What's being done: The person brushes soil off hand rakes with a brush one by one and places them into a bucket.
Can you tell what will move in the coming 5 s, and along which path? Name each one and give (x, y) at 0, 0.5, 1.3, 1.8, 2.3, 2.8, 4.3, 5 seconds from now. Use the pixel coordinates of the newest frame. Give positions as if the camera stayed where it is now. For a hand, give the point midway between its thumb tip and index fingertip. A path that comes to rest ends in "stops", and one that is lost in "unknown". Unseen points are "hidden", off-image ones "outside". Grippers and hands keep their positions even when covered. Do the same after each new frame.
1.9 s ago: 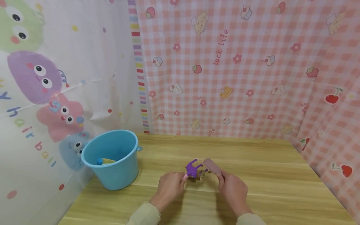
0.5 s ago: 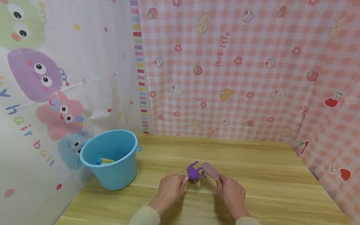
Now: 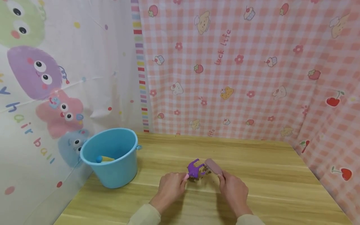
pink cleaning brush: (217, 169) (208, 170) (207, 177) (212, 175) (207, 175) (213, 174) (216, 173) (221, 168)
right hand: (218, 170) (210, 171) (210, 175) (213, 175) (211, 175) (214, 175) (217, 173) (222, 169)

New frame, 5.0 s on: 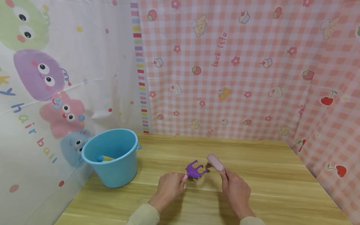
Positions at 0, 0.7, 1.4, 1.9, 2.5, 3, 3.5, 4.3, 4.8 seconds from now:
pink cleaning brush: (219, 167) (220, 168) (214, 172) (211, 173) (215, 172) (215, 170) (218, 170) (215, 169) (223, 165)
right hand: (220, 168) (220, 170) (216, 173) (214, 173) (217, 173) (216, 172) (219, 171) (217, 170) (223, 165)

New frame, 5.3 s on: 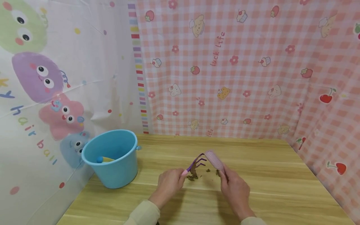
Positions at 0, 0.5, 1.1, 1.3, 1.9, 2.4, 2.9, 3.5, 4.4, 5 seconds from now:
purple hand rake with pink handle: (190, 168) (194, 175) stops
pink cleaning brush: (218, 165) (210, 168) (212, 166) (211, 166) (214, 168) (219, 165) (212, 167) (214, 168) (210, 172) (214, 173)
left hand: (185, 173) (187, 178) (189, 177) (189, 174) (187, 178) (187, 177) (186, 179) stops
right hand: (218, 166) (212, 169) (214, 168) (212, 168) (216, 169) (219, 166) (214, 168) (215, 170) (212, 173) (215, 173)

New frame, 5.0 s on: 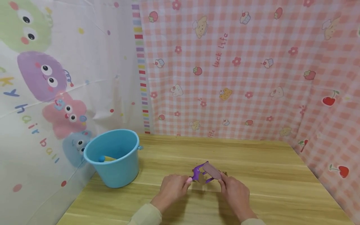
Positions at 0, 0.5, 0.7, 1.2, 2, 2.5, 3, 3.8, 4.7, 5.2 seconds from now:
purple hand rake with pink handle: (195, 176) (194, 175) (195, 176) (195, 176) (194, 176) (194, 176) (194, 175) (193, 176) (194, 176) (188, 171)
pink cleaning brush: (215, 174) (213, 175) (215, 175) (212, 173) (210, 176) (216, 172) (215, 175) (216, 173) (211, 176) (206, 177)

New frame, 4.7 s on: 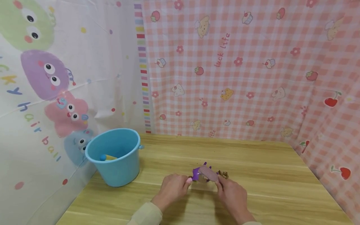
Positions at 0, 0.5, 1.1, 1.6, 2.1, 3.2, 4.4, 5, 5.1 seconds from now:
purple hand rake with pink handle: (195, 176) (189, 171) (190, 170) (191, 171) (191, 173) stops

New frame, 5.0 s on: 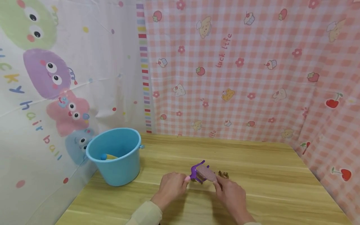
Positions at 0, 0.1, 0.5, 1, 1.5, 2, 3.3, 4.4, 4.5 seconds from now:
pink cleaning brush: (210, 176) (209, 178) (212, 177) (216, 176) (217, 176) (211, 178) (213, 177) (217, 176) (217, 176)

